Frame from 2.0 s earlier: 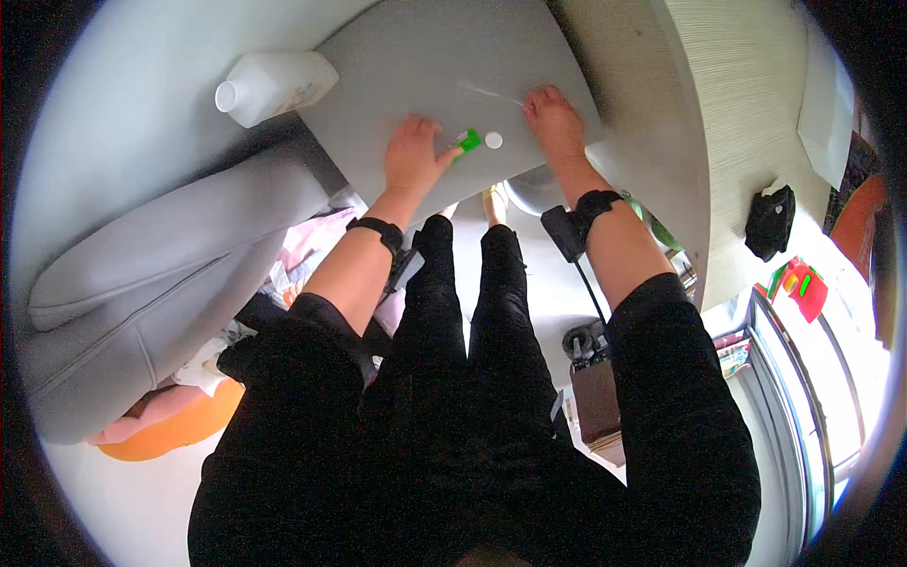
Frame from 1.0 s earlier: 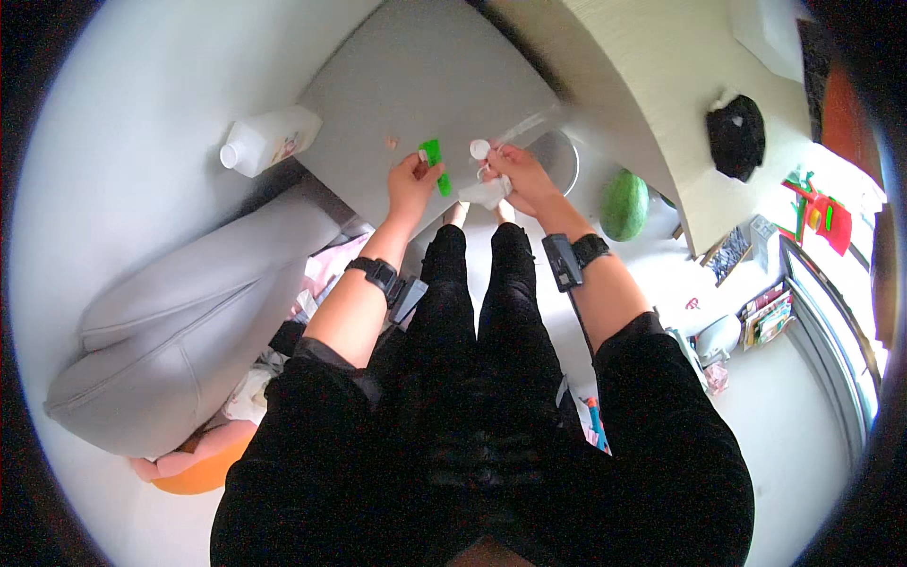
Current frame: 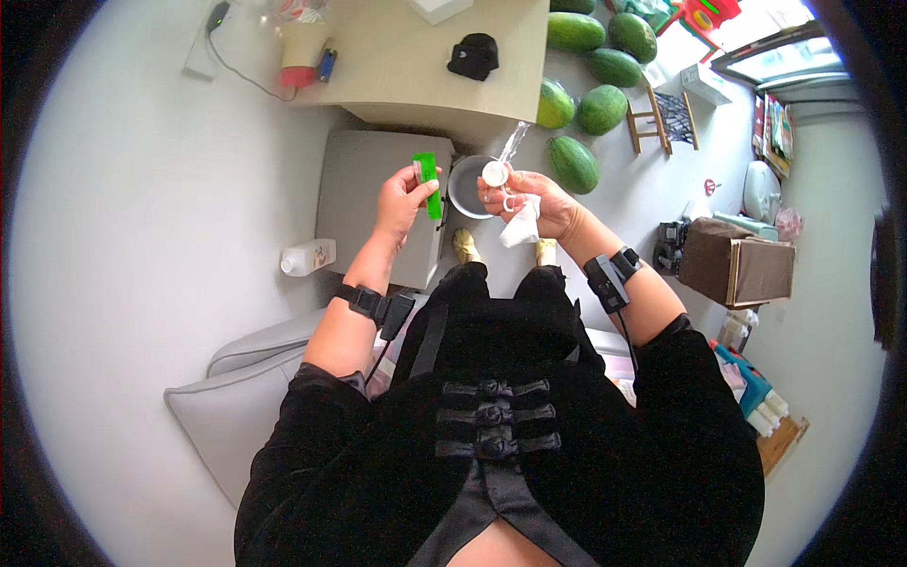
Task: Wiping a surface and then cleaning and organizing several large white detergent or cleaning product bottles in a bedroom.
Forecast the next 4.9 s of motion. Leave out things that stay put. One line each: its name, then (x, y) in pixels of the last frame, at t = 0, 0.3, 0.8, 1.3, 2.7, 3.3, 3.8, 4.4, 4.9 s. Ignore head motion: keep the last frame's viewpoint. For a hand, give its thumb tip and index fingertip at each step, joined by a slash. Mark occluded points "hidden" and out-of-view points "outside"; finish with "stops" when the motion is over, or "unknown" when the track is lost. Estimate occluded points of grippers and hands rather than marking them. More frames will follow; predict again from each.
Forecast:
green wrapper strip: (428, 184) (540, 203) (642, 219) (677, 227) (627, 200) (647, 195) hidden hidden hidden
white plastic cap: (495, 173) (559, 209) (646, 240) (669, 253) hidden hidden hidden hidden hidden
clear plastic straw wrapper: (513, 142) (570, 177) (644, 202) (666, 209) hidden hidden hidden hidden hidden
small tan scrap: (375, 227) (375, 227) (375, 227) (375, 227) (375, 227) (375, 227) (375, 227) (375, 227) (384, 198)
white wet wipe: (522, 224) (586, 258) (669, 282) (690, 289) (673, 198) (658, 239) (673, 204) (540, 234) (545, 255)
left hand: (435, 182)/(436, 174) (547, 211)/(550, 197) (643, 248)/(645, 227) (671, 258)/(674, 237) (631, 191)/(631, 198) (645, 188)/(644, 189) (540, 215)/(538, 214) (391, 243)/(373, 241) (385, 202)/(380, 199)
right hand: (512, 166)/(486, 184) (571, 199)/(551, 219) (653, 225)/(644, 248) (678, 236)/(666, 255) (684, 181)/(679, 181) (659, 199)/(645, 200) (683, 188)/(674, 194) (547, 230)/(537, 220) (545, 247)/(536, 241)

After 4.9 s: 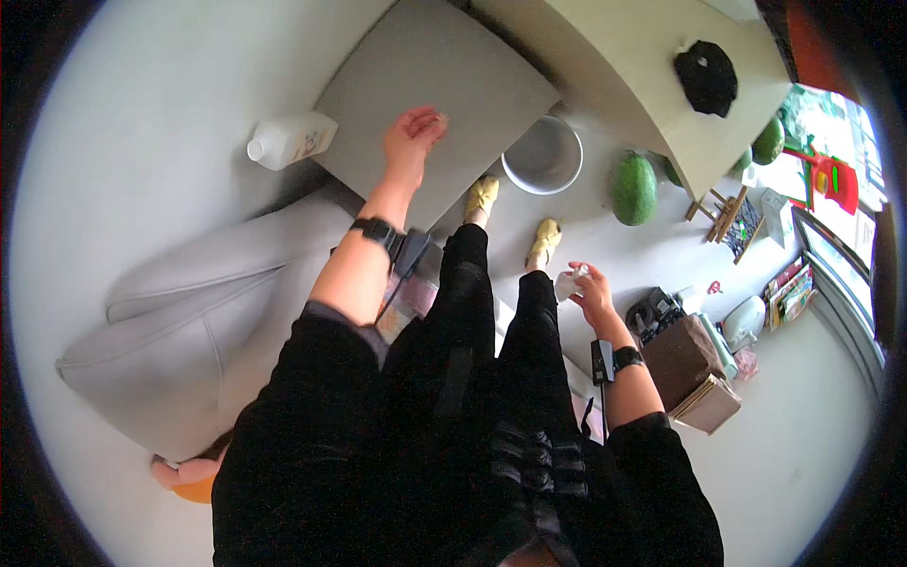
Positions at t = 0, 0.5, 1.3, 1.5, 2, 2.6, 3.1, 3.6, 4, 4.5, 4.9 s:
small tan scrap: (441, 118) (648, 245) (756, 360) (764, 362) (750, 300) hidden hidden hidden hidden hidden hidden
white wet wipe: (570, 285) (588, 273) (728, 357) (735, 358) (708, 323) (635, 277) (537, 250) (448, 237) (412, 184) (410, 161) (514, 87)
left hand: (438, 123)/(431, 113) (621, 244)/(629, 199) (759, 347)/(757, 335) (763, 350)/(765, 335) (751, 329)/(758, 308) (624, 293)/(615, 265) (512, 251)/(516, 249) (408, 234)/(410, 226) (361, 210)/(347, 209) (350, 174)/(332, 178) (351, 176)/(335, 180)
right hand: (575, 279)/(569, 264) (599, 270)/(592, 252) (738, 347)/(741, 330) (748, 347)/(751, 327) (737, 303)/(731, 276) (656, 285)/(651, 246) (578, 251)/(567, 235) (483, 223)/(483, 217) (446, 196)/(447, 157) (393, 181)/(373, 153) (495, 78)/(506, 45)

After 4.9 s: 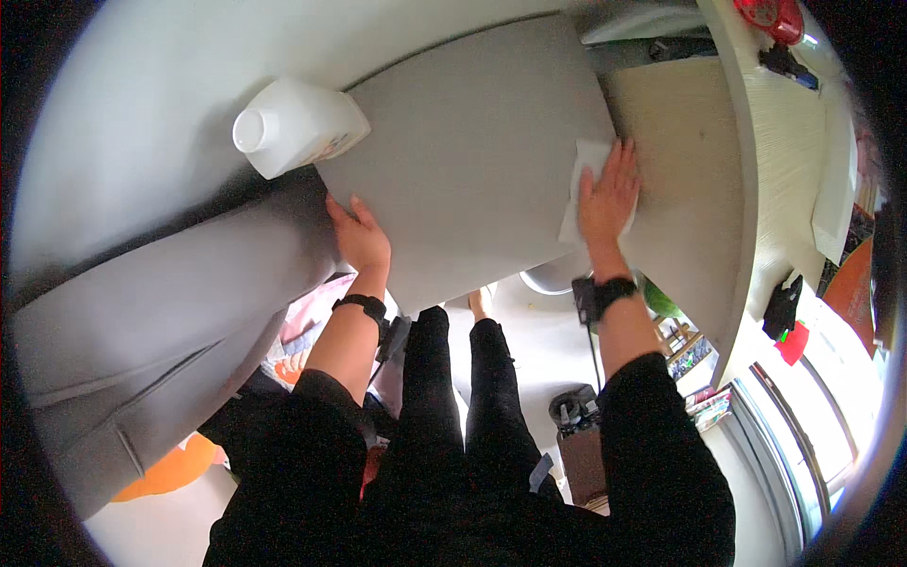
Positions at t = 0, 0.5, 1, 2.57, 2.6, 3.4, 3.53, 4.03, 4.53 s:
white wet wipe: (595, 193) (481, 132) (498, 95) (573, 157) (562, 146) (570, 183) (471, 215) (523, 304) (539, 335)
gray round trash bin: (553, 279) (553, 279) (553, 279) (553, 279) (553, 279) (553, 279) (553, 279) (553, 279) (568, 301)
left hand: (356, 200)/(331, 193) (359, 202)/(332, 196) (356, 205)/(327, 200) (360, 199)/(333, 193) (363, 197)/(336, 191) (360, 193)/(334, 188) (355, 191)/(332, 187) (345, 186)/(322, 183) (348, 174)/(329, 175)
right hand: (580, 170)/(614, 144) (449, 145)/(449, 95) (480, 111)/(493, 62) (545, 171)/(569, 133) (531, 151)/(554, 111) (530, 184)/(554, 151) (443, 233)/(451, 197) (533, 296)/(534, 300) (555, 322)/(551, 324)

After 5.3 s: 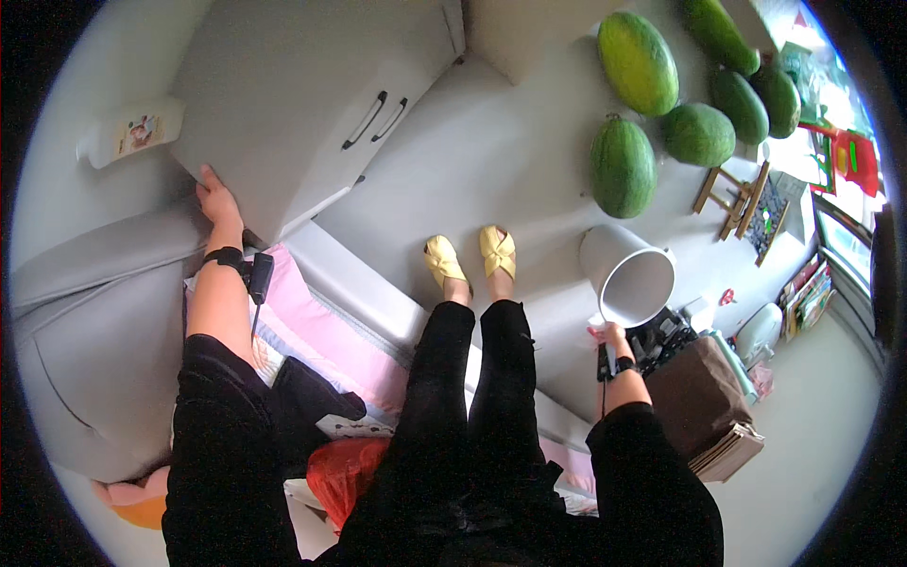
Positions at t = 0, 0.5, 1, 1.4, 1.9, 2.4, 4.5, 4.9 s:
white wet wipe: (598, 335) (432, 72) (470, 105) (527, 186) (597, 271) (606, 284) (590, 267) (517, 190)
gray round trash bin: (628, 276) (570, 282) stops
gray nightstand: (312, 99) (269, 92) (292, 92) (339, 143) (431, 233) (446, 245) (413, 233) (303, 170)
left hand: (172, 177)/(171, 191) (177, 177)/(175, 187) (189, 194)/(191, 190) (243, 254)/(234, 243) (348, 338)/(332, 323) (367, 350)/(346, 336) (378, 342)/(373, 330) (298, 298)/(289, 289)
right hand: (550, 322)/(550, 328) (425, 25)/(452, 6) (452, 61)/(477, 46) (519, 147)/(525, 136) (589, 246)/(596, 229) (598, 259)/(606, 236) (574, 239)/(578, 235) (502, 142)/(510, 149)

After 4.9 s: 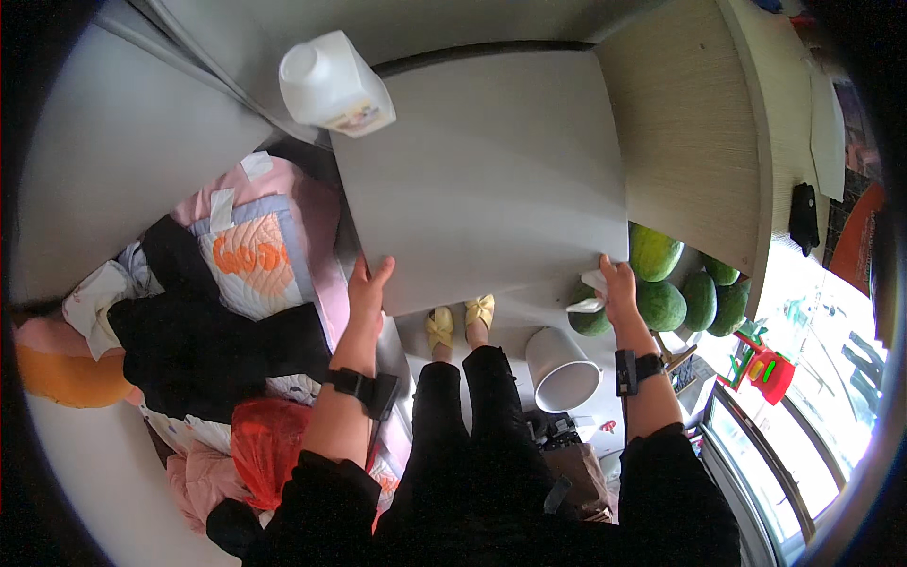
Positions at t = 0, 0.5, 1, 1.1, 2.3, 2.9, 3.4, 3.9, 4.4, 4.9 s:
white wet wipe: (590, 293) (592, 233) (588, 206) (588, 205) (676, 296) (680, 474) (492, 551) (436, 555) (424, 563) (415, 564)
gray nightstand: (485, 177) (477, 114) (478, 94) (478, 92) (506, 94) stops
left hand: (392, 261)/(376, 246) (377, 189)/(366, 177) (374, 155)/(365, 150) (374, 153)/(365, 148) (363, 350)/(366, 347) (444, 273)/(441, 266) (590, 381)/(587, 371) (579, 519)/(584, 507) (567, 529)/(594, 530) (570, 520)/(592, 514)
right hand: (603, 257)/(602, 263) (602, 189)/(604, 196) (601, 165)/(602, 176) (601, 164)/(602, 176) (689, 297)/(702, 259) (687, 477)/(691, 461) (498, 558)/(501, 552) (441, 561)/(444, 556) outside/(429, 564) outside/(419, 564)

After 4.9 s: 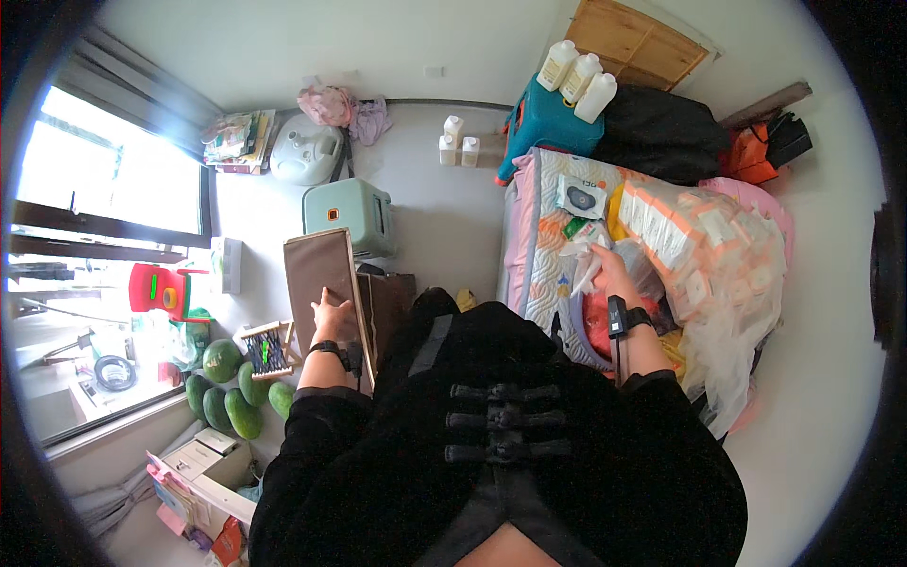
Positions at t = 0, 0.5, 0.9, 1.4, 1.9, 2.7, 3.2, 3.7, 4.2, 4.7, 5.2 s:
white wet wipe: (587, 259) (590, 248) (594, 252) (592, 244) (591, 228) (584, 258) (611, 189) (684, 178) (704, 370) (623, 501) (541, 449)
large white detergent bottle: (557, 65) (557, 65) (557, 65) (557, 65) (557, 65) (559, 65) (573, 67) (651, 185) (685, 333) (651, 471) (583, 537)
left hand: (350, 304)/(323, 286) (344, 312)/(317, 299) (342, 318)/(328, 297) (316, 333)/(325, 319) (344, 179)/(338, 181) (548, 76)/(565, 62) (572, 80)/(585, 63) (668, 205)/(685, 189) (679, 345)/(750, 329) (640, 480)/(698, 510) (553, 525)/(588, 553)
right hand: (590, 244)/(585, 242) (621, 256)/(615, 256) (609, 240)/(606, 234) (598, 221)/(593, 219) (609, 214)/(602, 213) (607, 258)/(600, 260) (620, 200)/(619, 199) (671, 176)/(692, 173) (692, 359)/(695, 345) (617, 490)/(631, 469) (518, 510)/(555, 504)

